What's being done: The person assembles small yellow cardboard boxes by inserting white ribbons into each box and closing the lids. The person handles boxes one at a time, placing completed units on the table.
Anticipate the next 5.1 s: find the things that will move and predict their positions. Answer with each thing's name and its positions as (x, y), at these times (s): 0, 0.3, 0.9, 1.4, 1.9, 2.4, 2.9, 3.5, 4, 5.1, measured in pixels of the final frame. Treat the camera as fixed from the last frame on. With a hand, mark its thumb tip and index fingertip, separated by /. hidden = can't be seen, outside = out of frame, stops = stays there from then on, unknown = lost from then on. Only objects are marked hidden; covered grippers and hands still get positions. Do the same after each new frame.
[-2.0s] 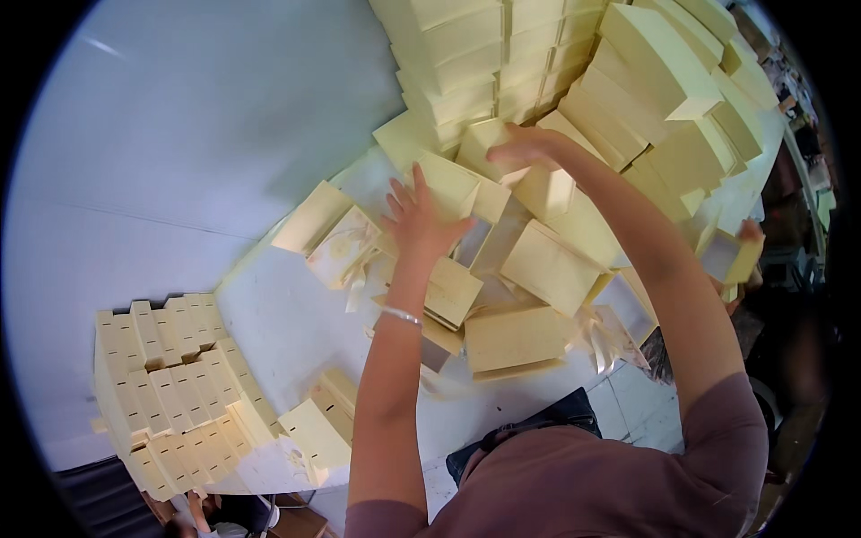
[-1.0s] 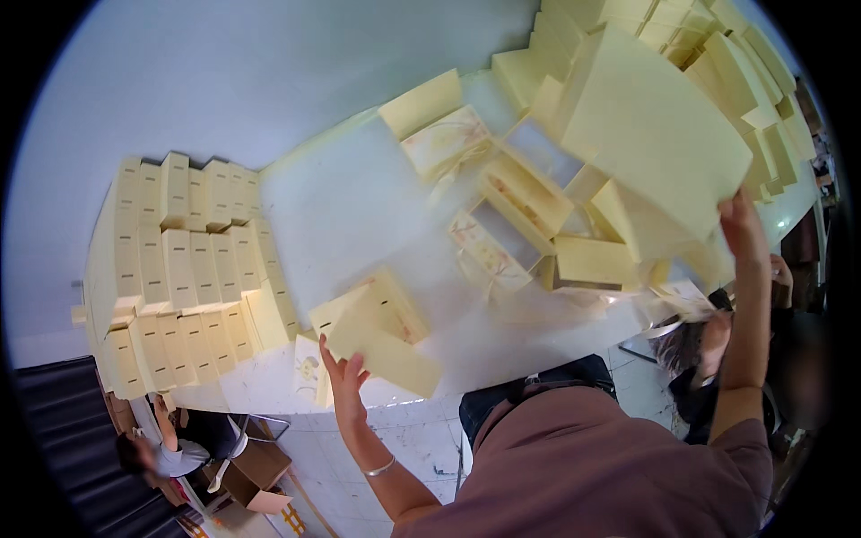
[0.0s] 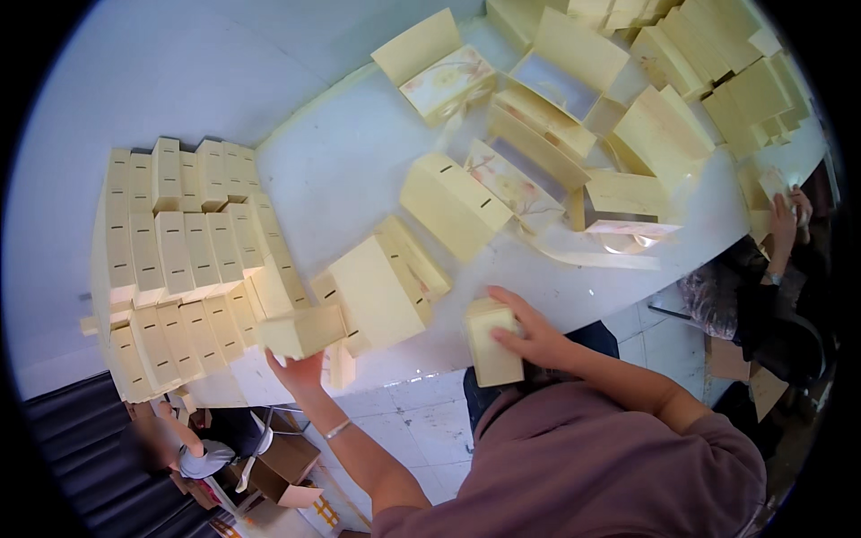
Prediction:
yellow box with floral lid: (494, 342) (531, 307) (533, 310) (519, 324) (546, 337) (553, 323) (542, 321) (539, 328) stops
white satin ribbon: hidden hidden hidden hidden hidden hidden (536, 304) (518, 309) (517, 308) (523, 336)
left hand: (264, 347)/(279, 329) (277, 381)/(279, 368) (467, 376)/(462, 321) (497, 341)/(467, 301) (523, 347)/(499, 310) (516, 337)/(530, 292) (484, 314)/(492, 281) (525, 320)/(509, 318) (500, 320)/(507, 316) (506, 392)/(493, 348)
right hand: (495, 335)/(492, 287) (577, 272)/(562, 263) (489, 377)/(479, 362) (491, 281)/(506, 268) (564, 353)/(575, 345) (575, 363)/(573, 354) (576, 336)/(570, 318) (527, 293)/(522, 291) (582, 277)/(583, 262) (541, 344)/(537, 340)

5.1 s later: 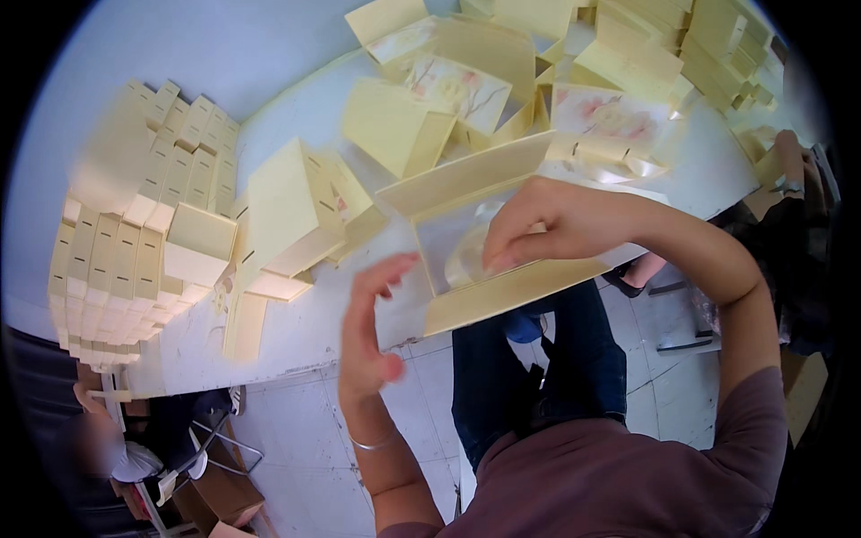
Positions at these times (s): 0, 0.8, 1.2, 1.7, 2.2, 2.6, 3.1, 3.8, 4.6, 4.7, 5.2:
yellow box with floral lid: (495, 239) (505, 278) (507, 308) (499, 286) (499, 290) (499, 256) (502, 233) (533, 301) (509, 243) (512, 242) (510, 249)
white satin ribbon: (471, 253) (444, 268) (454, 280) (467, 296) (466, 287) (464, 280) (494, 257) (485, 254) (475, 250) (477, 253) (476, 308)
left hand: (432, 333)/(415, 257) (447, 310)/(448, 299) (442, 341)/(434, 326) (436, 326)/(435, 308) (439, 336)/(437, 321) (426, 303)/(426, 290) (465, 294)/(437, 277) (442, 337)/(434, 313) (476, 308)/(463, 297) (476, 305)/(465, 296) (427, 443)/(423, 443)
right hand: (500, 259)/(494, 260) (430, 270)/(430, 284) (473, 297)/(473, 291) (496, 279)/(491, 266) (487, 285)/(488, 271) (474, 288)/(475, 274) (484, 275)/(474, 276) (501, 304)/(485, 292) (489, 288)/(480, 289) (491, 289)/(480, 289) (537, 249)/(526, 247)

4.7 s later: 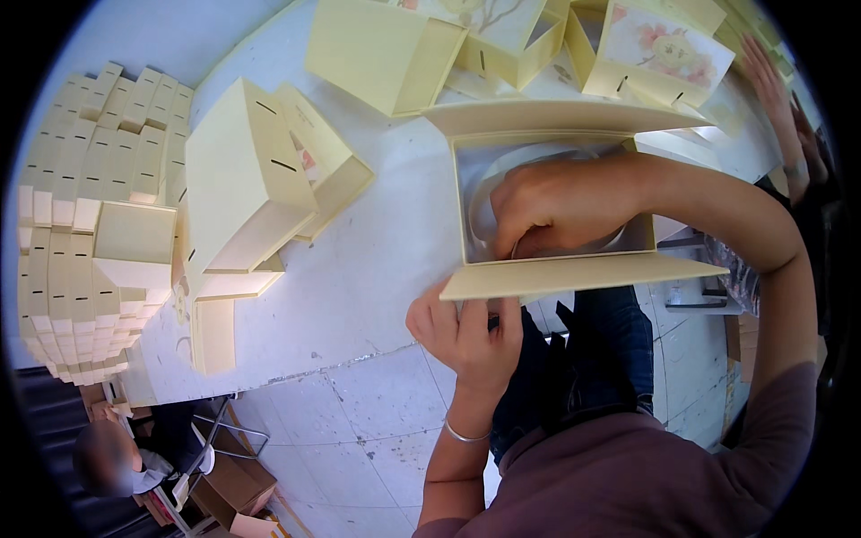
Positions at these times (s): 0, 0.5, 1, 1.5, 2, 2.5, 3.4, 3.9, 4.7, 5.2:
yellow box with floral lid: (554, 202) (552, 212) (552, 212) (525, 203) (538, 228) (551, 227) (511, 303) (524, 292) (555, 226) (555, 226)
white satin ribbon: (500, 215) (495, 283) (546, 226) (551, 156) (474, 231) (486, 214) hidden hidden (513, 250) (529, 244)
left hand: (502, 284)/(489, 275) (442, 435)/(438, 436) (516, 213)/(523, 200) (500, 201)/(483, 190) (526, 379)/(529, 330) (504, 260)/(489, 245) (496, 396)/(512, 375) (500, 389)/(522, 370) (493, 315)/(521, 347) (561, 304)/(554, 292)
right hand: (525, 265)/(509, 264) (587, 213)/(573, 210) (599, 200)/(539, 156) (734, 188)/(720, 195) (566, 244)/(584, 239) (596, 240)/(609, 223) (587, 309)/(548, 298) (585, 315)/(568, 301) (574, 293)/(566, 279) (579, 294)/(559, 289)

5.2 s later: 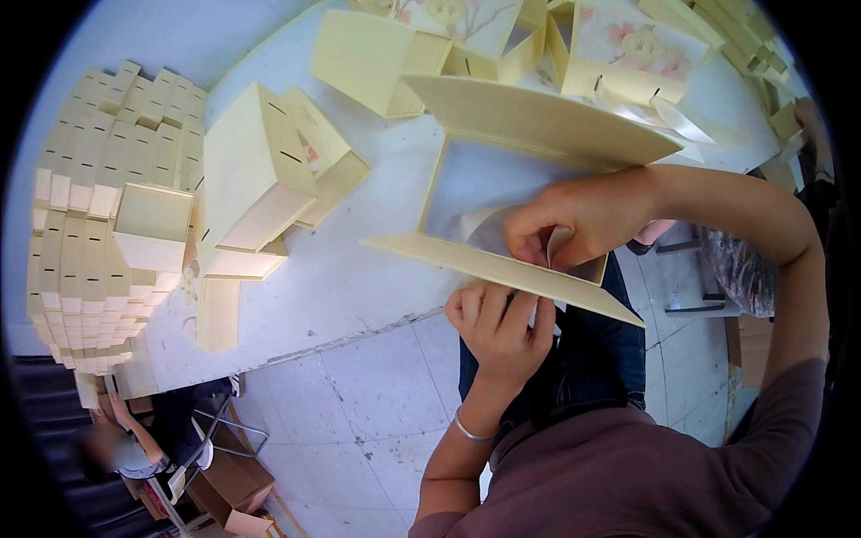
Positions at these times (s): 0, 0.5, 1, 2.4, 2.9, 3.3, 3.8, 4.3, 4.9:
yellow box with floral lid: (379, 62) (379, 62) (379, 62) (454, 217) (493, 212) (513, 181) (489, 197) (526, 212) (555, 210)
yellow box with floral lid: (518, 208) (518, 208) (539, 210) (734, 78) stops
white satin ribbon: (518, 239) (510, 279) (744, 159) (744, 159) (744, 159) (744, 159) (744, 159) hidden hidden
white satin ribbon: hidden hidden hidden hidden hidden hidden hidden (527, 215) (552, 173)
left hand: (542, 289)/(534, 277) (486, 390)/(471, 377) (462, 273)/(380, 218) (454, 334)/(416, 303) (467, 249)/(409, 230) (559, 275)/(477, 190) (372, 233)/(407, 200) (372, 226)/(402, 198) (426, 260)/(431, 221)
right hand: (555, 276)/(535, 270) (561, 206)/(536, 216) (585, 299)/(582, 280) (552, 261)/(521, 207) (519, 247)/(536, 163) (512, 179)/(496, 164) (490, 156)/(501, 110) (672, 165)/(690, 191) (539, 264)/(524, 257)

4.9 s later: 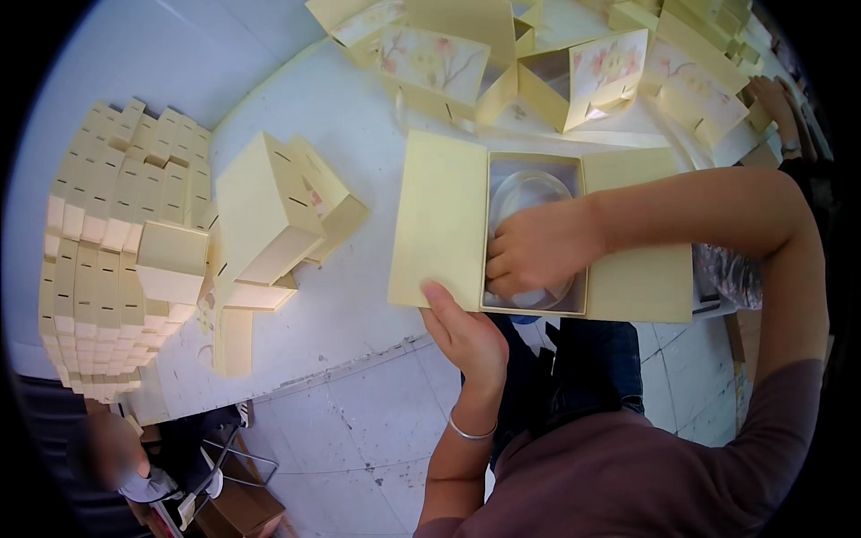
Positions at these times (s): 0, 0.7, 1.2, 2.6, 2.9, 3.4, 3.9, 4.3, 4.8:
yellow box with floral lid: (534, 234) (536, 238) (550, 217) stops
white satin ribbon: (527, 202) (541, 243) (563, 237) (529, 260) (527, 270) (529, 268) (539, 202) (574, 300) (581, 278)
left hand: (419, 287)/(423, 252) (470, 321)/(434, 286) (567, 271)/(542, 225) (342, 259)/(340, 260) (323, 320)/(308, 310) (517, 369)/(495, 352) (454, 297)/(451, 277) (485, 323)/(519, 314) (513, 283)/(540, 273)
right hand: (522, 284)/(508, 278) (542, 209)/(512, 217) (557, 214)/(496, 187) (500, 211)/(474, 202) (511, 242)/(526, 231) (536, 266)/(536, 262) (576, 167)/(593, 176) (516, 201)/(510, 207) (500, 238)/(514, 296)

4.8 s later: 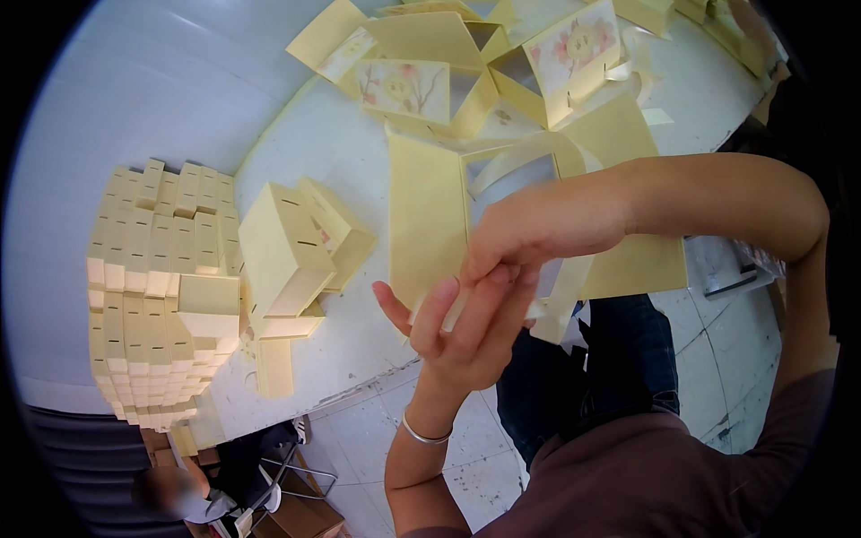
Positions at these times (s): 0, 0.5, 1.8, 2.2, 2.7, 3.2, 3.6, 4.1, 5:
yellow box with floral lid: (518, 222) (518, 222) (517, 222) (519, 221) (527, 226) (528, 229) (520, 235) (511, 238) (594, 190)
white satin ribbon: (554, 289) (563, 270) (574, 237) (582, 242) (593, 244) (597, 232) (602, 229) (458, 280) (488, 291)
left hand: (500, 296)/(523, 285) (363, 328)/(317, 290) (464, 293)/(465, 284) (467, 279)/(462, 261) (475, 290)/(469, 268) (480, 295)/(476, 278) (486, 296)/(482, 278) (365, 392)/(356, 388) (442, 323)/(447, 309)
right hand: (453, 267)/(477, 317) (484, 256)/(505, 256) (509, 282)/(521, 276) (509, 264)/(515, 266) (508, 277)/(521, 281) (515, 269)/(506, 279) (526, 286)/(518, 284) (519, 229)/(498, 209) (651, 263)/(653, 259)

